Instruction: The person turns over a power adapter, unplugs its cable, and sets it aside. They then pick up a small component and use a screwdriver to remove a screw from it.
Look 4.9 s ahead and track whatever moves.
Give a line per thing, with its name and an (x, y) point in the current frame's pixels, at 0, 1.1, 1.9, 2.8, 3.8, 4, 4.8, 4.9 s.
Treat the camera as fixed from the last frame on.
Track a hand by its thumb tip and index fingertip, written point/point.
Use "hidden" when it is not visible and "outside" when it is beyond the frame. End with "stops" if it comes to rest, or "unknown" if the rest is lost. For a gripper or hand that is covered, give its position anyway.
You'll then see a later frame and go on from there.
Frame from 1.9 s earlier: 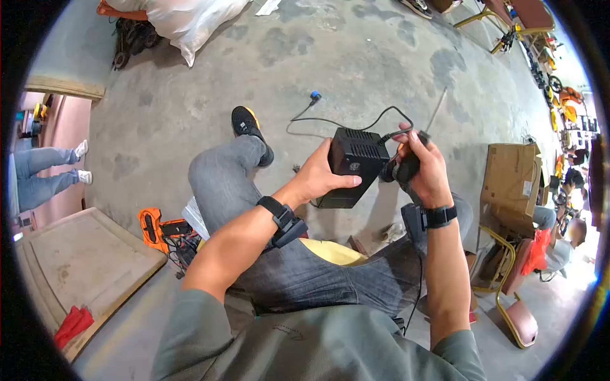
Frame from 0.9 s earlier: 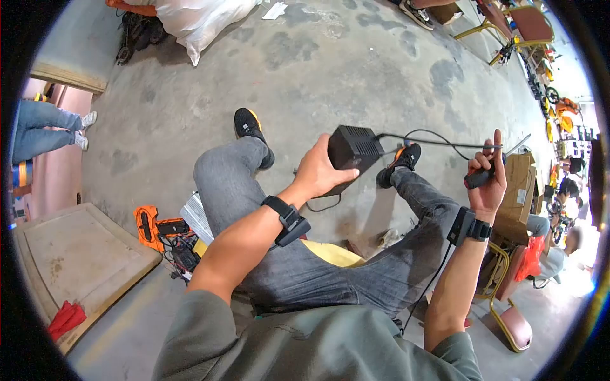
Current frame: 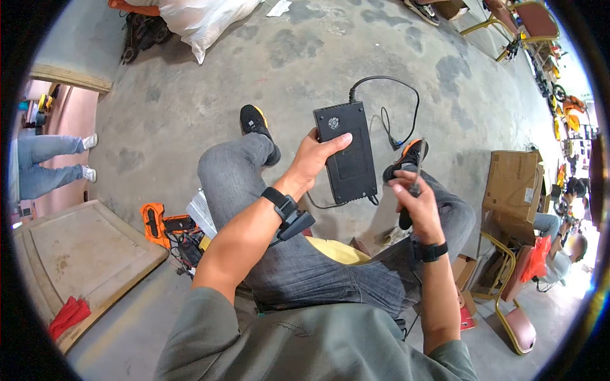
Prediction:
black power adapter with cables: (346, 153) (358, 161) (362, 149) (360, 158) (350, 163) (349, 156) (373, 158) (368, 154)
black and red screwdriver: (415, 189) (390, 196) (390, 194) (390, 197) (377, 182) (366, 174) (405, 180) (404, 180)
left hand: (348, 135)/(348, 130) (352, 140)/(360, 158) (362, 162)/(361, 165) (361, 146)/(360, 146) (359, 159)/(355, 148) (356, 160)/(348, 151) (364, 143)/(383, 162) (361, 148)/(368, 156)
right hand: (396, 186)/(396, 175) (385, 177)/(380, 190) (376, 183)/(378, 168) (373, 200)/(378, 170) (357, 181)/(376, 162) (339, 181)/(376, 153) (391, 179)/(386, 164) (389, 175)/(388, 166)

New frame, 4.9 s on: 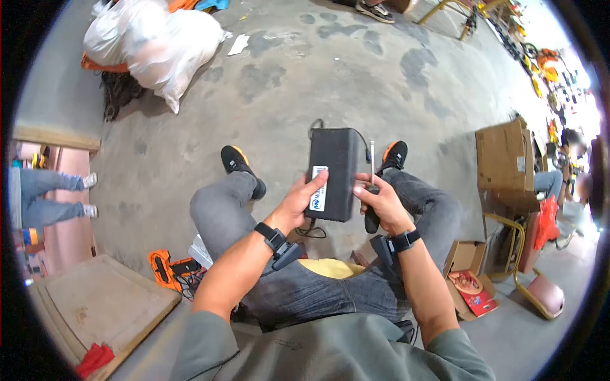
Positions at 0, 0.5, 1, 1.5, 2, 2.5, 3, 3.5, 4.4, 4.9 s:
black power adapter with cables: (333, 174) (316, 174) (342, 179) (319, 165) (283, 156) (296, 171) (253, 144) (341, 210) (368, 250) (294, 161)
black and red screwdriver: (372, 190) (358, 201) (353, 208) stops
left hand: (323, 171)/(334, 176) (318, 191)/(309, 167) (335, 199)/(325, 175) (317, 192)/(307, 159) (267, 179)/(281, 159) (286, 184)/(293, 165) (259, 143)/(253, 145) (346, 215)/(313, 192) (366, 275)/(363, 235) (277, 180)/(296, 156)
right hand: (355, 189)/(356, 180) (354, 205)/(355, 203) (351, 165)/(353, 163) (337, 171)/(333, 167) (330, 233)/(318, 223) (339, 252)/(328, 239) (357, 255)/(357, 246) (370, 219)/(383, 203) (412, 162)/(408, 165) (344, 207)/(344, 207)

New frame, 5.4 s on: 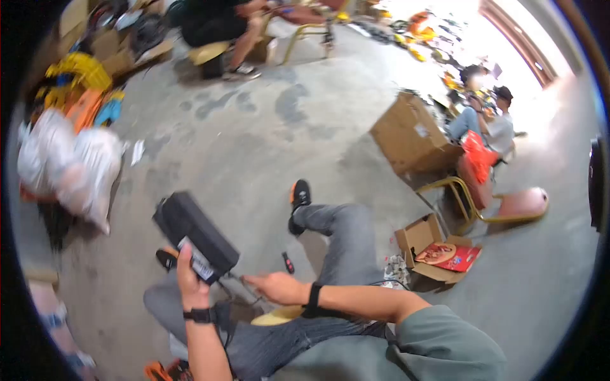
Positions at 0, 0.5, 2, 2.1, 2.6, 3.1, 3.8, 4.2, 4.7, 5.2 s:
black power adapter with cables: (196, 236) (190, 241) (221, 236) (224, 235) (222, 235) (199, 229) (227, 268) (244, 292) (212, 268) (208, 256)
left hand: (184, 245)/(192, 231) (192, 240)/(188, 241) (235, 252)/(213, 238) (242, 254)/(218, 238) (239, 255)/(224, 232) (218, 245)/(213, 229) (224, 322)/(203, 271) (253, 334)/(215, 283) (238, 286)/(208, 262) (223, 263)/(220, 256)
right hand: (259, 291)/(246, 278) (267, 281)/(254, 266) (239, 242)/(245, 229) (238, 242)/(246, 229) (246, 236)/(244, 227) (252, 257)/(251, 241) (254, 244)/(273, 238) (247, 186)/(261, 176) (231, 223)/(235, 231) (249, 281)/(252, 281)

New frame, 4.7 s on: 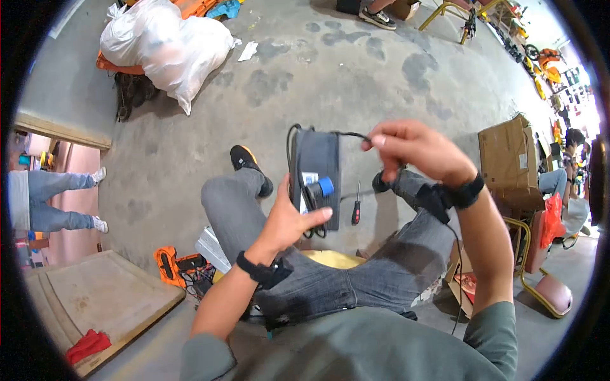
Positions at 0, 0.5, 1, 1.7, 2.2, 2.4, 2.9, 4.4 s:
black power adapter with cables: (315, 180) (312, 165) (312, 163) (325, 171) (347, 212) (347, 209) (361, 199) (193, 183)
left hand: (329, 211)/(304, 173) (326, 180)/(322, 173) (321, 175)/(322, 172) (307, 213)/(325, 184) (333, 249)/(345, 210) (339, 247)/(348, 207) (359, 243)/(345, 187) (176, 284)/(162, 222)
right hand: (375, 142)/(369, 152) (342, 211)/(344, 212) (328, 226)/(337, 225) (346, 204)/(349, 202) (354, 191)/(353, 173) (361, 178)/(364, 161) (381, 207)/(362, 185) (368, 156)/(347, 146)

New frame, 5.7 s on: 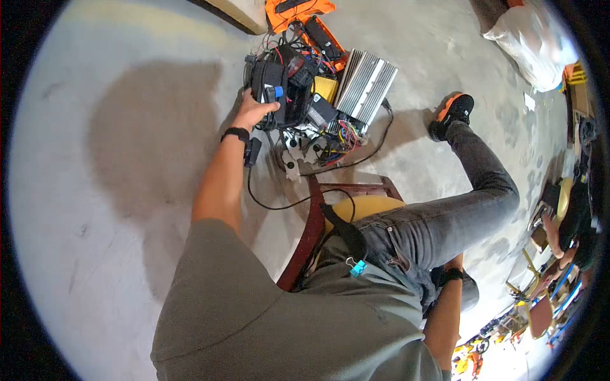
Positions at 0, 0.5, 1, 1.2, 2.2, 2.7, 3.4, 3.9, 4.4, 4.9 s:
oval black and white display component: (291, 164) (291, 164) (291, 164) (293, 161) (573, 278) (536, 309) (545, 293) (548, 273) (548, 245) (542, 240)
left hand: (276, 104)/(262, 92) (261, 121)/(252, 114) (286, 168)/(286, 164) (293, 165)/(293, 160) (541, 206)/(540, 200) (530, 267)/(534, 260) (522, 249)/(514, 251) (522, 242)/(515, 242) (528, 227)/(522, 221) (527, 213)/(517, 223)
right hand: (458, 237)/(450, 232) (454, 224)/(446, 220) (449, 227)/(441, 223) (449, 222)/(442, 218) (507, 250)/(503, 237) (499, 286)/(501, 274) (497, 266)/(495, 251) (501, 255)/(499, 243) (405, 224)/(401, 228) (408, 222)/(402, 228)

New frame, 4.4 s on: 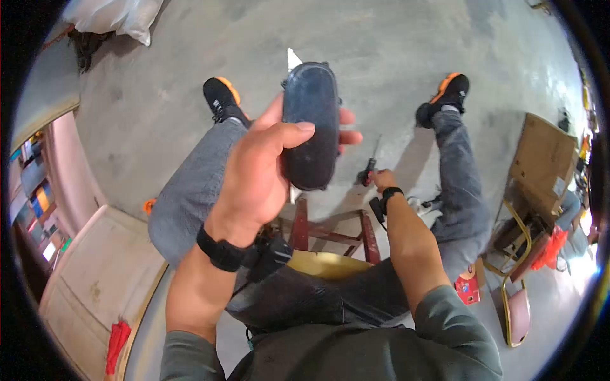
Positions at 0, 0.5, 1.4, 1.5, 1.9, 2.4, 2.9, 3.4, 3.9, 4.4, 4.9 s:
black and red screwdriver: (371, 165) (374, 163) (413, 262) (416, 261) (419, 258) (417, 258) (416, 257) (412, 257) (412, 259) (420, 240) (422, 258)
oval black and white display component: (310, 126) (329, 103) (282, 364) (290, 365) (313, 373) (327, 372) (322, 378) outside outside (319, 372) (327, 363)
left hand: (305, 121)/(326, 90) (285, 96)/(335, 98) (280, 222)/(314, 213) (283, 225)/(316, 210) (309, 239)/(328, 196) (322, 240)/(334, 193) (324, 246)/(334, 193) (325, 248)/(334, 194) (328, 251)/(340, 199) (329, 236)/(337, 183) (334, 229)/(344, 181)
right hand: (368, 174)/(375, 176) (366, 172)/(374, 178) (456, 242)/(448, 227) (454, 241)/(448, 225) (447, 239)/(446, 220) (443, 236)/(442, 217) (445, 237)/(443, 217) (445, 236)/(439, 218) (462, 227)/(438, 230) (461, 222)/(451, 206) (471, 233)/(460, 217)

